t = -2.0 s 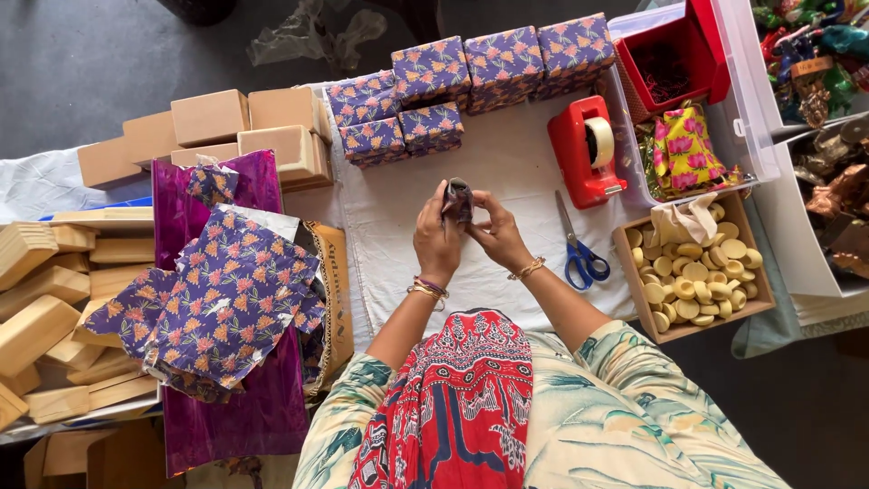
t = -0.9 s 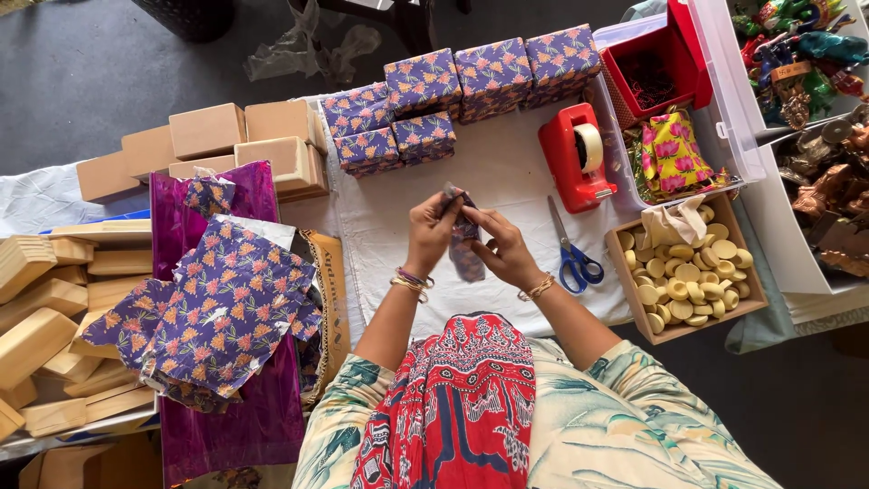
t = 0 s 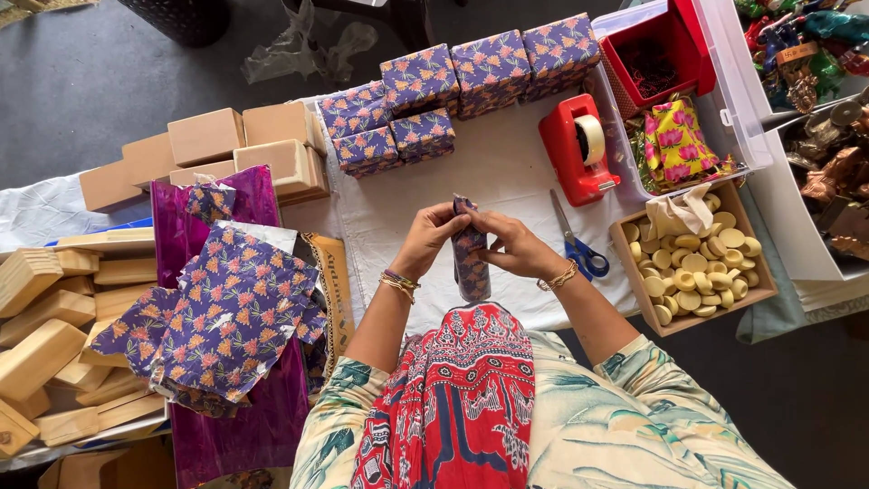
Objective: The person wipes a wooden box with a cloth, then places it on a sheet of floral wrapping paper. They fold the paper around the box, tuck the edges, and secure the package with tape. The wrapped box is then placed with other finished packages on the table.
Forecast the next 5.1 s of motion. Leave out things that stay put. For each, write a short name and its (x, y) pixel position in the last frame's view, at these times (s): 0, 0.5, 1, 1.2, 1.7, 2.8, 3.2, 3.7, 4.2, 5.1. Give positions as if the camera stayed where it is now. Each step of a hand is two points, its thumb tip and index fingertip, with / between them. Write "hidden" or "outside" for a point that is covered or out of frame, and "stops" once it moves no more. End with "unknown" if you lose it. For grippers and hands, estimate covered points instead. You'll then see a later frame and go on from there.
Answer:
long package in purple floral paper: (470, 251) (481, 249) (483, 243) (482, 248) (481, 251) (488, 256) (489, 264) (491, 250) (508, 253) (455, 215)
left hand: (466, 217)/(475, 209) (472, 243)/(481, 223) (461, 245)/(456, 218) (459, 241)/(461, 227) (472, 245)/(476, 229) (486, 278)/(495, 268) (487, 277)/(472, 224) (491, 271)/(497, 256) (508, 282)/(490, 254) (432, 226)/(413, 209)
right hand: (476, 255)/(462, 208) (486, 256)/(476, 217) (496, 262)/(499, 227) (495, 263)/(487, 232) (488, 272)/(490, 225) (496, 269)/(490, 256) (500, 278)/(499, 268) (503, 271)/(505, 270) (509, 278)/(552, 228) (609, 175)/(614, 175)

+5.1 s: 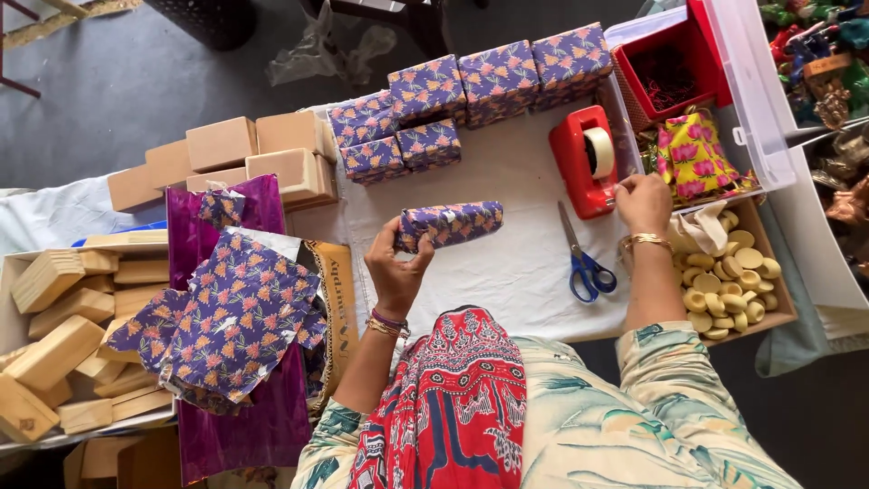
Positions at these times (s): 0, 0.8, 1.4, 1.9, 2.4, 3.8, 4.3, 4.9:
long package in purple floral paper: (449, 224) (454, 205) (458, 196) (477, 184) (489, 193) (466, 248) (469, 239) (469, 241)
left hand: (427, 235)/(409, 218) (430, 218)/(414, 203) (425, 226)/(410, 207) (442, 241)/(426, 215) (459, 254)/(438, 227) (469, 256)/(470, 237) (465, 248)/(445, 216) (470, 245)/(469, 232)
right hand: (617, 184)/(622, 184) (620, 187)/(626, 180) (623, 203)/(657, 183) (476, 256)/(478, 247) (470, 253)/(476, 240) (470, 261)/(467, 232) (478, 244)/(472, 223) (475, 244)/(470, 229)

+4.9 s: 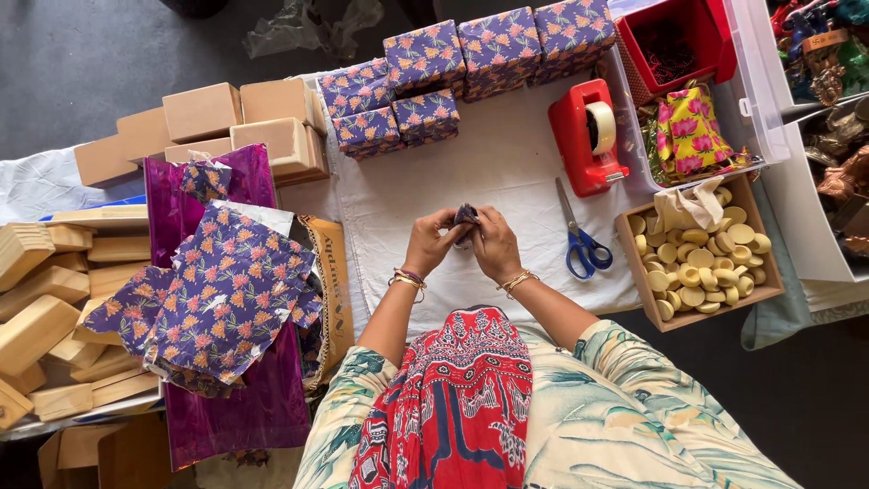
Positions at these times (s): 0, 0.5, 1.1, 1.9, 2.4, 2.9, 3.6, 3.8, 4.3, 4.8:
long package in purple floral paper: (466, 221) (462, 222) (464, 218) (467, 209) (481, 215) (478, 206) (481, 203) (488, 205) (492, 218) (488, 212)
left hand: (467, 226)/(466, 212) (474, 228)/(465, 205) (454, 210)/(457, 204) (458, 198)/(461, 174) (479, 209)/(481, 194) (478, 211)/(470, 190) (473, 203)/(474, 175) (472, 217)/(473, 175) (482, 226)/(472, 189) (487, 217)/(472, 179)
right hand: (472, 224)/(468, 209) (469, 226)/(463, 214) (452, 237)/(476, 210) (475, 234)/(475, 212) (479, 232)/(489, 208) (479, 224)/(494, 195) (478, 225)/(496, 193) (488, 203)/(493, 191) (489, 227)/(482, 208) (497, 218)/(490, 196)

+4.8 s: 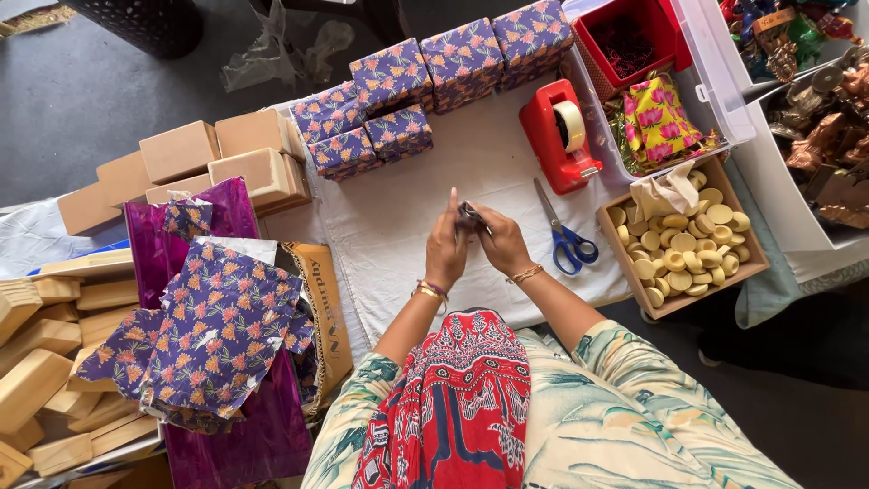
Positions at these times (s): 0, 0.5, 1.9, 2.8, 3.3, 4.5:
long package in purple floral paper: (468, 219) (467, 216) (451, 229) (456, 238) (455, 241) (467, 237)
left hand: (469, 224)/(450, 188) (466, 224)/(441, 194) (459, 223)/(451, 200) (454, 225)/(453, 205) (462, 238)/(457, 232) (460, 239)/(456, 234)
right hand: (478, 224)/(469, 203) (477, 220)/(474, 200) (459, 238)/(461, 220) (466, 246)/(466, 235) (464, 246)/(463, 235) (466, 227)/(458, 215)

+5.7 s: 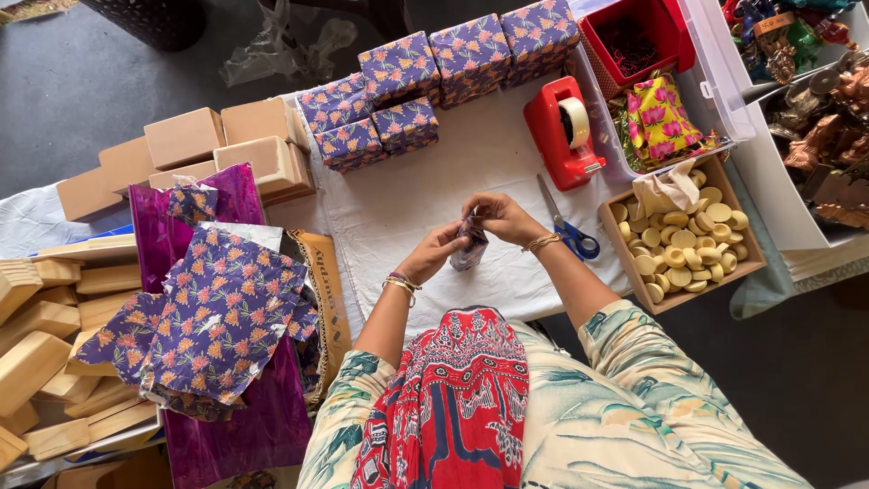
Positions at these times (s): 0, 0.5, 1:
left hand: (465, 237)/(478, 224) (467, 244)/(475, 230) (451, 248)/(455, 240)
right hand: (469, 225)/(467, 220) (475, 232)/(464, 219) (463, 251)/(457, 238)

